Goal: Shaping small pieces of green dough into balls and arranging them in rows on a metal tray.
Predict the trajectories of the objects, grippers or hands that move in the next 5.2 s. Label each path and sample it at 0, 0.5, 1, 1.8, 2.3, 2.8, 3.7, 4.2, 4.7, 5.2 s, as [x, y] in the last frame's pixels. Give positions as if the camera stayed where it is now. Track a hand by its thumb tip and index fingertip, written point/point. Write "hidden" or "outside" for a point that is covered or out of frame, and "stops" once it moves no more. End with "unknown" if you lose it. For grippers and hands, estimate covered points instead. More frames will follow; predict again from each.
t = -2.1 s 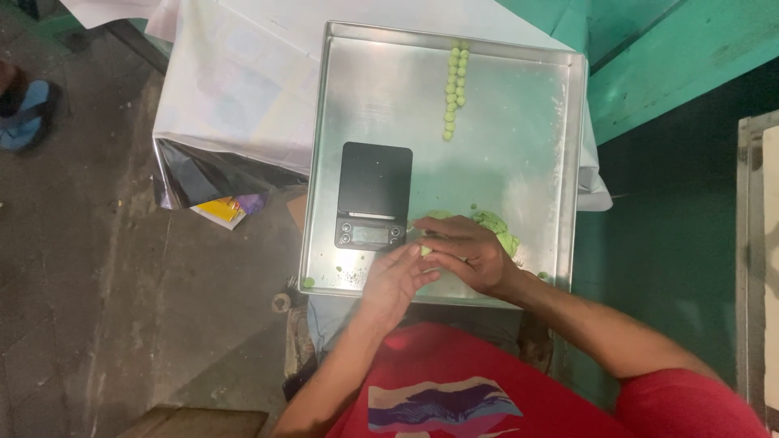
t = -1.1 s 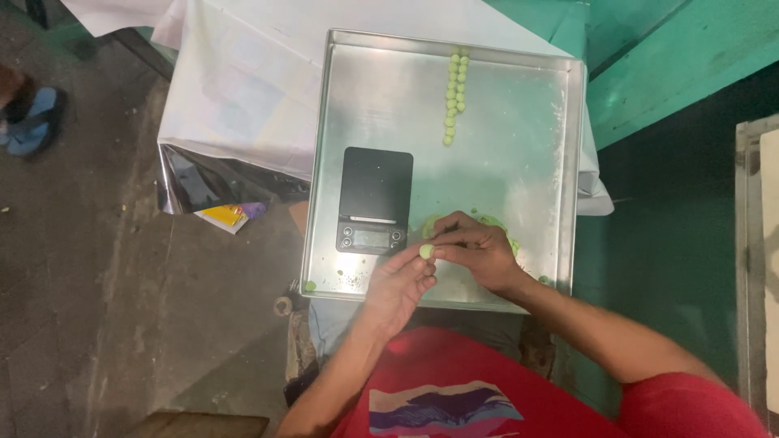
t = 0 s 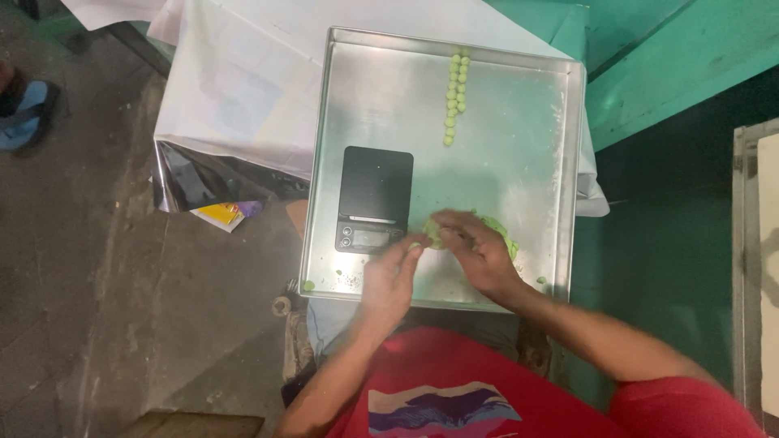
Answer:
small green dough ball: [415, 247] hidden hidden hidden hidden [470, 123] [462, 115] stops
left hand: [418, 246]/[425, 237] [458, 266]/[461, 253] [469, 285]/[451, 249] [442, 234]/[456, 244] [418, 240]/[402, 205] [420, 287]/[426, 273] [421, 275]/[427, 262] [444, 245]/[447, 223] [437, 243]/[446, 225] [436, 244]/[446, 223]
right hand: [446, 234]/[438, 217] [466, 297]/[470, 197] [446, 348]/[412, 265] [431, 248]/[432, 187] [414, 255]/[410, 243] [478, 124]/[478, 115] [469, 158]/[468, 154] [461, 226]/[452, 215] [458, 226]/[451, 215] [458, 218]/[455, 207]

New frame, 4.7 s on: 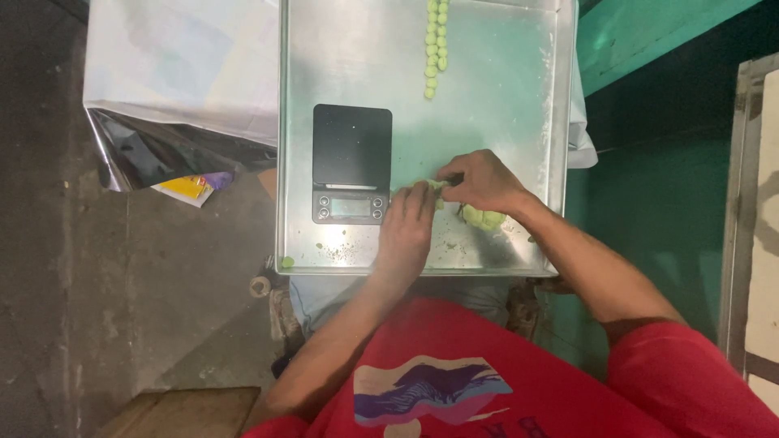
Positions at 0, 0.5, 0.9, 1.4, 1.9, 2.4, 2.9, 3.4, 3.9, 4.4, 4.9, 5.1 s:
small green dough ball: [441, 185] [444, 178] [437, 203] [347, 154] [384, 174] [428, 202] [431, 203] [439, 225] [425, 208] [431, 213] stops
left hand: [424, 211]/[432, 190] [422, 211]/[432, 188] [440, 215]/[433, 195] [352, 164]/[346, 151] [381, 178]/[381, 170] [425, 208]/[418, 193] [435, 211]/[428, 199] [437, 230]/[430, 212] [425, 214]/[412, 197] [423, 209]/[425, 204] [418, 214]/[423, 212] [421, 211]/[430, 215]
right hand: [445, 191]/[436, 179] [445, 183]/[441, 171] [439, 205]/[443, 195] [437, 197]/[433, 193] [434, 200]/[430, 183] [441, 204]/[435, 196] [438, 206]/[434, 194] [440, 221]/[442, 225] [434, 213]/[433, 205] [430, 221]/[430, 206] [436, 220]/[433, 203] [436, 219]/[432, 204]

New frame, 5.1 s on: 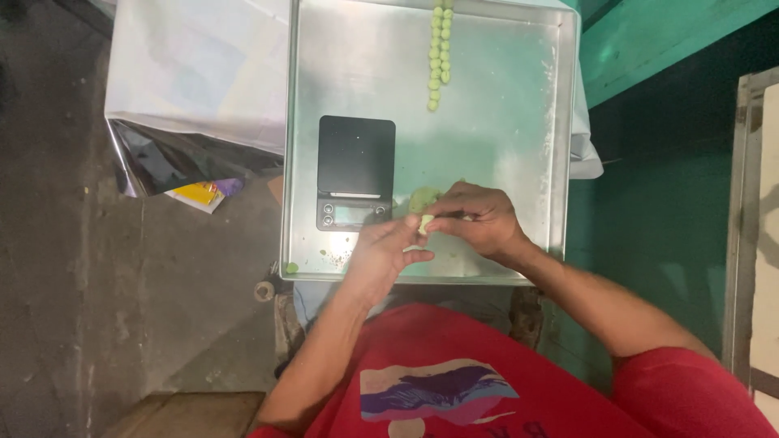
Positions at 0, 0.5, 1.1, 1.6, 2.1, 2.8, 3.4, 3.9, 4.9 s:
small green dough ball: [425, 224] [434, 231] [425, 217] [429, 220] [433, 229] [436, 244] hidden hidden hidden
left hand: [417, 218]/[425, 222] [433, 236]/[433, 219] [416, 215]/[423, 215] [421, 227]/[421, 215] [430, 231]/[434, 222] [428, 238]/[433, 230] [451, 228]/[418, 196] [450, 256]/[463, 258] [402, 234]/[383, 186]
right hand: [431, 226]/[427, 212] [437, 222]/[441, 229] [429, 224]/[425, 201] [434, 230]/[430, 205] [437, 240]/[433, 220] [424, 247]/[415, 229] [434, 307]/[406, 210] [440, 276]/[439, 176] [396, 263]/[387, 222]

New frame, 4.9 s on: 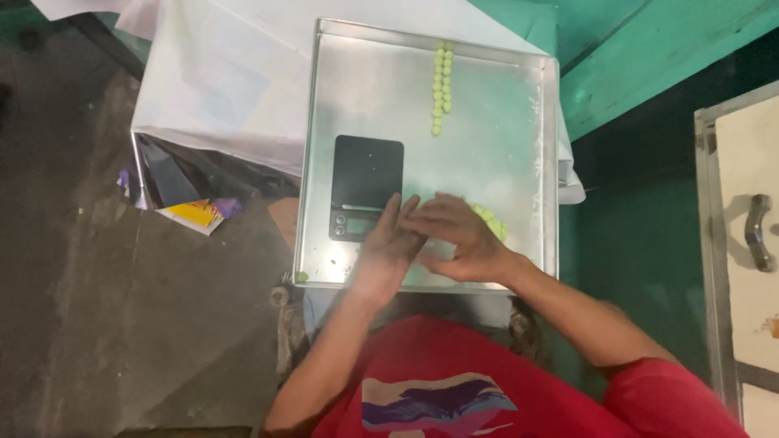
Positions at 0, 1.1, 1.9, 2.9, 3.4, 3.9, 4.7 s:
small green dough ball: hidden hidden hidden [441, 200] [437, 214] [393, 167] [377, 166]
left hand: [417, 240]/[397, 198] [386, 260]/[390, 247] [417, 249]/[423, 238] [440, 214]/[427, 192] [429, 225]/[428, 216] [411, 241]/[404, 229] [434, 217]/[434, 209]
right hand: [414, 264]/[406, 225] [450, 119]/[453, 114] [450, 211]/[441, 202] [446, 201]/[446, 193] [439, 212]/[435, 209] [396, 169]/[394, 161] [450, 191]/[449, 187]

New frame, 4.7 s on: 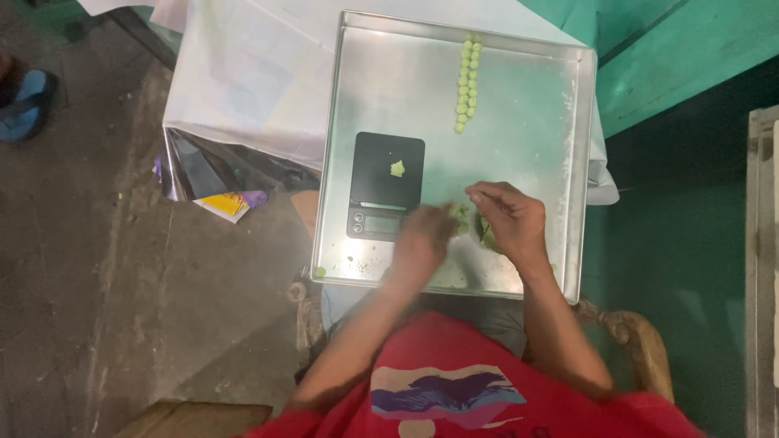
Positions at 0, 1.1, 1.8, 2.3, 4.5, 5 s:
small green dough ball: [397, 168] [422, 239] [435, 251] [438, 234] hidden hidden
left hand: [453, 219]/[455, 211] [420, 247]/[421, 235] [426, 249]/[425, 243] [430, 233]/[427, 232] [410, 222]/[428, 197] [406, 266]/[400, 201]
right hand: [471, 195]/[470, 190] [426, 242]/[426, 234] [438, 260]/[433, 251] [441, 240]/[434, 227] [464, 242]/[493, 171] [414, 244]/[437, 173]

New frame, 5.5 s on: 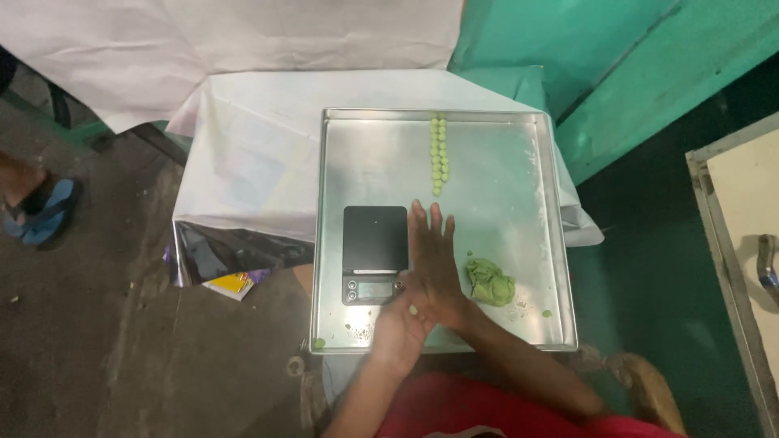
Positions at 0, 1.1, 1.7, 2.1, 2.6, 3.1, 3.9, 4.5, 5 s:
small green dough ball: [413, 310] [447, 183] stops
small green dough piece: hidden hidden hidden hidden [440, 265] [441, 248] [377, 232] [402, 249] [451, 284]
left hand: [415, 287]/[426, 274] [412, 320]/[410, 299] [412, 316]/[413, 300] [442, 299]/[429, 274] [437, 288]/[430, 264] [436, 285]/[424, 261] [377, 240]/[376, 231] [397, 251]/[398, 246] [447, 293]/[442, 280]
right hand: [399, 267]/[412, 218] [449, 187]/[452, 179] [455, 189]/[451, 185] [435, 271]/[434, 263] [438, 273]/[438, 269] [442, 253]/[438, 240] [444, 285]/[434, 275] [455, 292]/[450, 277] [447, 291]/[448, 274]

